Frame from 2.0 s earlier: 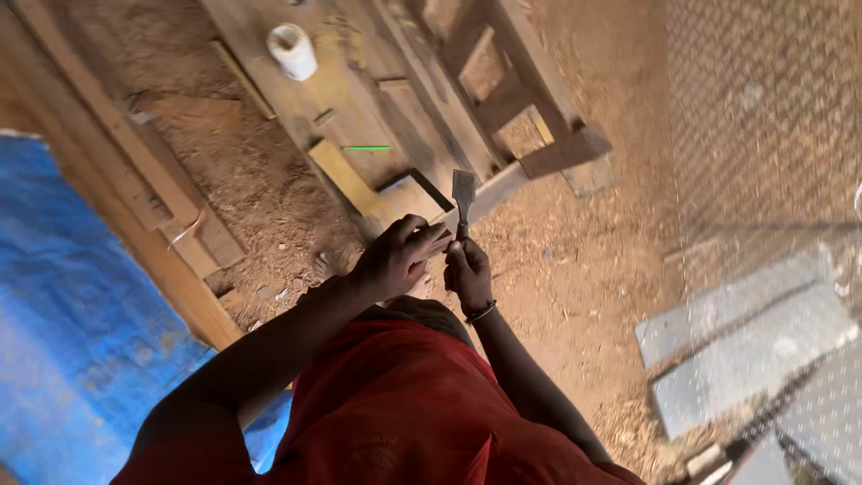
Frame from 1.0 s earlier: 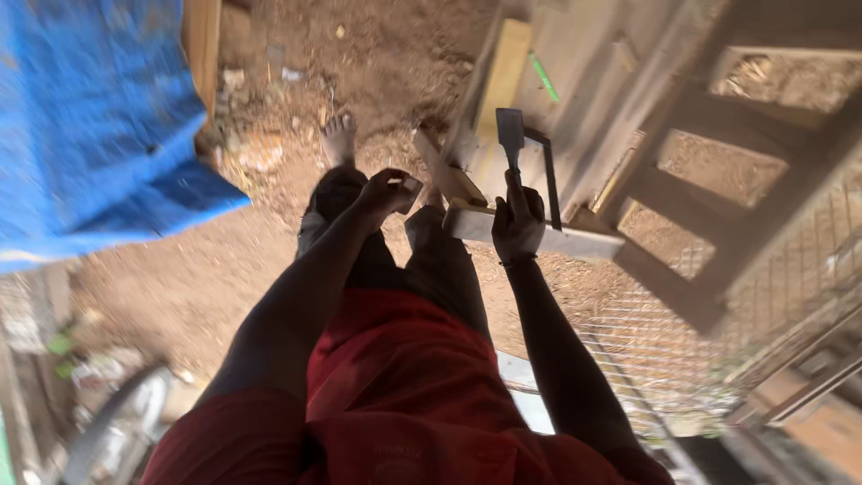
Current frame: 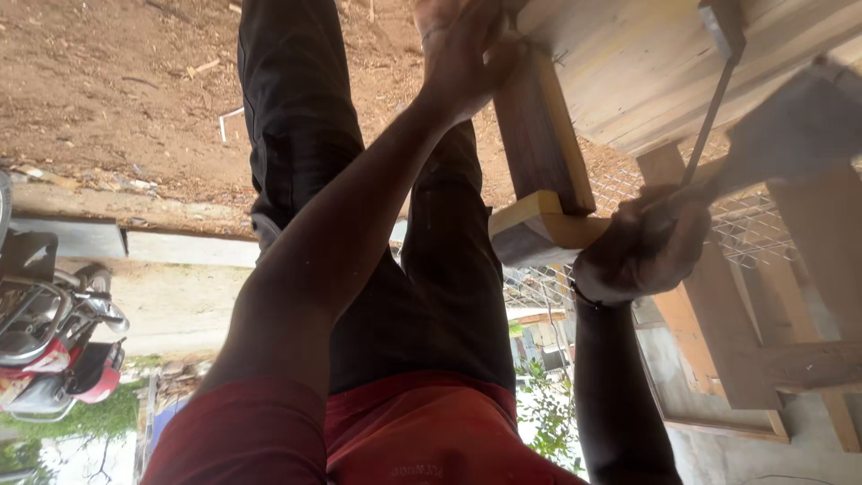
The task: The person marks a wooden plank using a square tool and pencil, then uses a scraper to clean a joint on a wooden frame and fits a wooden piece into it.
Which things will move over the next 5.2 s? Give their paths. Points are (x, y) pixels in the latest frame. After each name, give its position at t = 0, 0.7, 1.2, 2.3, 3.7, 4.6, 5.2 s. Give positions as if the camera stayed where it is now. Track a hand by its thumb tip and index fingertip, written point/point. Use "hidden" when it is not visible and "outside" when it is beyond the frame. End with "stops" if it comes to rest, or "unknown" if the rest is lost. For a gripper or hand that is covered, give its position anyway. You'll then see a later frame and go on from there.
wide-bladed chisel scraper: (734, 168) (688, 126) (680, 115) (674, 110) (677, 113) (666, 110) (684, 110)
left hand: (515, 48)/(508, 25) (508, 38)/(500, 24) (512, 39)/(505, 14) (511, 34)/outside (507, 51)/(516, 11) (510, 48)/outside (514, 37)/(517, 40)
right hand: (646, 216)/(714, 201) (619, 196)/(659, 168) (617, 195)/(650, 160) (620, 193)/(648, 154) (630, 189)/(654, 154) (627, 191)/(645, 152) (629, 196)/(655, 154)

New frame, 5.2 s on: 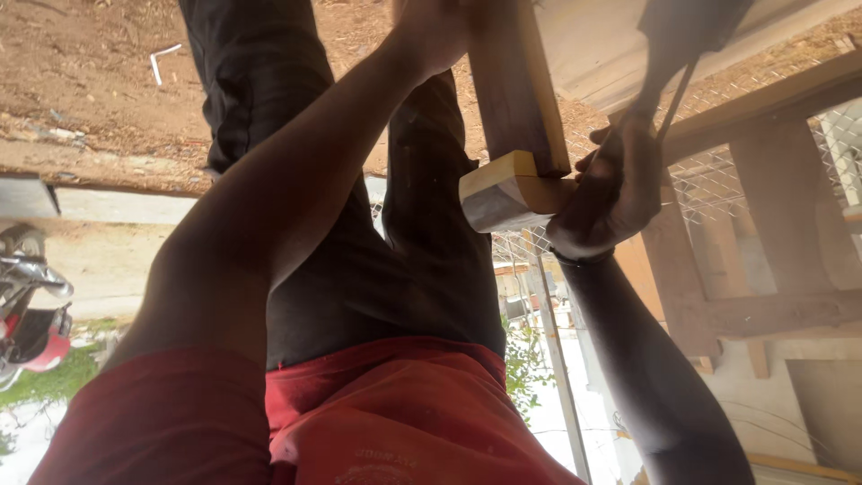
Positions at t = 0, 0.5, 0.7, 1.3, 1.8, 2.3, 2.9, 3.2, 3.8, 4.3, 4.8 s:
wide-bladed chisel scraper: (664, 67) (637, 52) (623, 68) (624, 68) (616, 66) (620, 56) (624, 60) (647, 73) (661, 51) (671, 43) (683, 63)
left hand: (480, 9)/(482, 12) (472, 2)/(472, 3) (460, 5)/outside (477, 12)/outside (477, 14)/outside (466, 28)/outside (463, 26)/outside (480, 3)/outside outside outside outside
right hand: (613, 164)/(637, 117) (603, 140)/(623, 99) (593, 149)/(605, 107) (601, 152)/(611, 111) (592, 152)/(602, 110) (601, 149)/(607, 104) (595, 156)/(614, 114) (594, 163)/(625, 113) (561, 148)/(631, 94) (626, 136)/(662, 90) (635, 158)/(668, 110)

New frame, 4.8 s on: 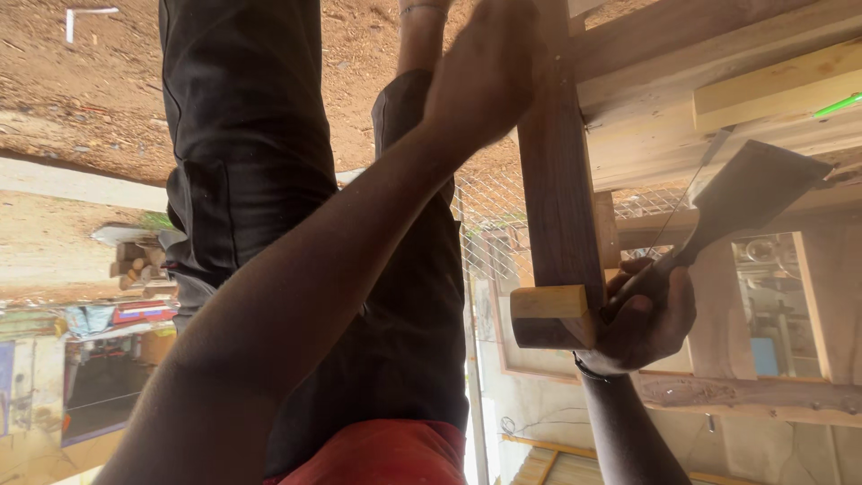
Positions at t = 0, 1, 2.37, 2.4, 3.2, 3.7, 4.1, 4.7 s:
wide-bladed chisel scraper: (707, 232) (677, 212) (679, 178) (680, 178) (692, 163) (714, 170) (703, 167) (698, 173)
small wooden block: hidden hidden (533, 48) (534, 47) (536, 37) (561, 35) (556, 29) (562, 39)
left hand: (531, 48)/(527, 26) (544, 37)/(532, 55) (535, 65)/outside (534, 65)/outside (532, 56)/(543, 14) (543, 29)/(563, 15) (536, 29)/(560, 10) (549, 35)/(556, 34)
right hand: (641, 303)/(683, 269) (606, 296)/(643, 248) (622, 259)/(655, 219) (622, 259)/(655, 219) (599, 238)/(650, 225) (588, 243)/(638, 228) (600, 243)/(649, 226) (598, 244)/(646, 229)

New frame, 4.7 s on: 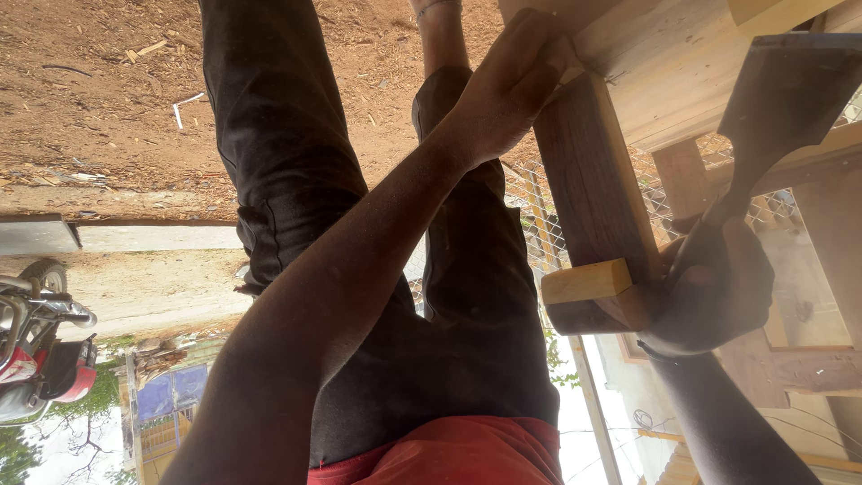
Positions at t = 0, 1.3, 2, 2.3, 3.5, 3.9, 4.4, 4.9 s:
wide-bladed chisel scraper: (746, 175) (740, 148) (735, 172) (742, 173) (742, 127) (733, 119) (701, 122) (708, 111)
small wooden block: (566, 65) (560, 50) (552, 76) (559, 75) (575, 51) (571, 53) (581, 56) (572, 41)
left hand: (551, 64)/(558, 61) (553, 48)/(567, 40) (536, 64)/(542, 64) (544, 70)/(556, 65) (563, 50)/(572, 31) (562, 57)/(574, 25) (583, 48)/(593, 7) (565, 41)/outside
right hand: (644, 266)/(698, 243) (648, 264)/(702, 238) (644, 247)/(696, 218) (649, 237)/(703, 208) (665, 228)/(725, 196) (659, 218)/(726, 185) (639, 255)/(689, 206) (691, 235)/(712, 182)

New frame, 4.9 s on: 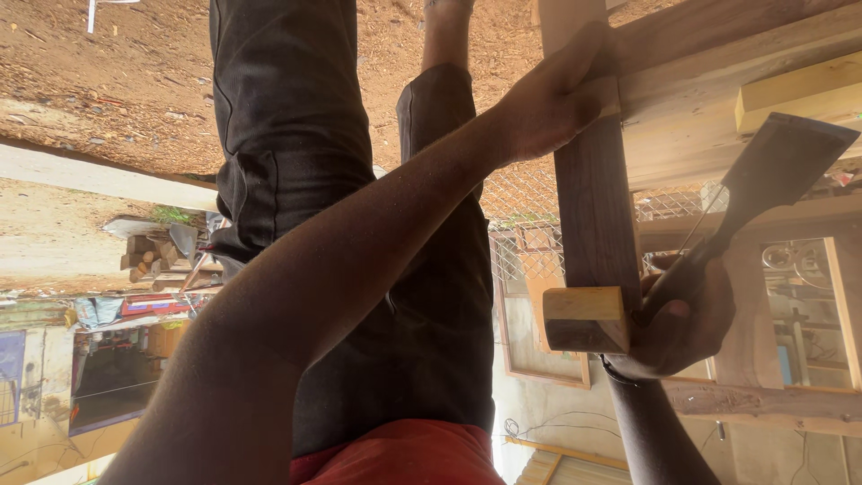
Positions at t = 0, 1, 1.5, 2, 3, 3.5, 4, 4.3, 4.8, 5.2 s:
wide-bladed chisel scraper: (735, 218) (843, 235) outside outside stops
small wooden block: (602, 97) (583, 106) (591, 97) (594, 94) (607, 81) stops
left hand: (596, 95)/(624, 49) (564, 129)/(600, 80) (582, 110)/(610, 63) (585, 102)/(612, 65) (599, 93)/(622, 56) (594, 87)/(615, 62) (593, 91)/(613, 68) (598, 84)/(619, 68) (594, 85)/(619, 54) (592, 85)/(608, 69)
right hand: (677, 305)/(697, 258) (814, 221)/(793, 213) outside unknown

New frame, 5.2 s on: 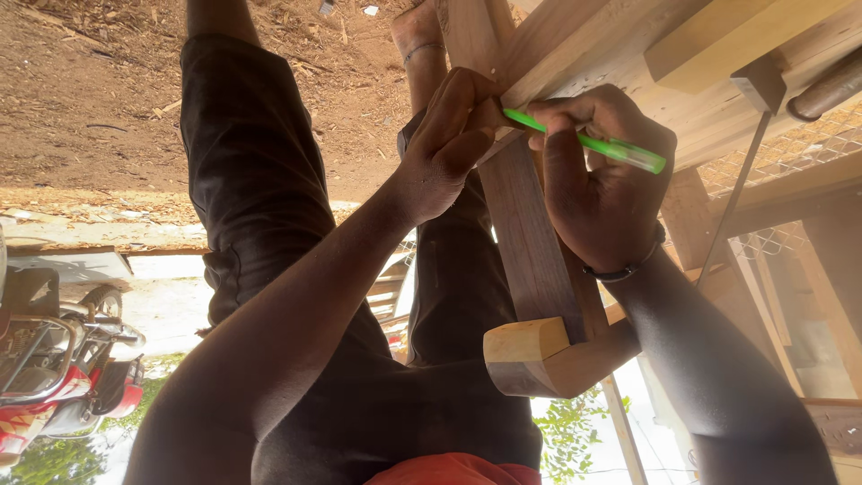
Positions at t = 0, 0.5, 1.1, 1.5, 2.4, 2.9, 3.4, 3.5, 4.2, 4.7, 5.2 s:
small wooden block: (490, 123) (489, 124) (487, 123) (484, 120) (497, 123) (486, 127) (476, 123) (475, 122) (482, 113) (473, 110) (469, 111)
green pen: (583, 140) (585, 140) (582, 132) (715, 254) (686, 351) (680, 342) (665, 335) (665, 333) (661, 318) stops
left hand: (484, 131)/(492, 116) (486, 128)/(486, 131) (481, 130)/(486, 133) (472, 135)/(491, 101) (484, 136)/(505, 103) (489, 150)/(502, 102) (497, 140)/(492, 96) (497, 139)/(493, 95) (501, 128)/(499, 82) (490, 124)/(488, 83) (488, 120)/(484, 81)
right hand: (556, 110)/(548, 116) (558, 106)/(547, 118) (553, 106)/(543, 121) (684, 229)/(656, 212) (682, 353)/(662, 300) (679, 341)/(660, 293) (654, 320)/(634, 311) (651, 323)/(634, 323) (651, 295)/(636, 265) (637, 304)/(637, 267) (618, 305)/(633, 261)

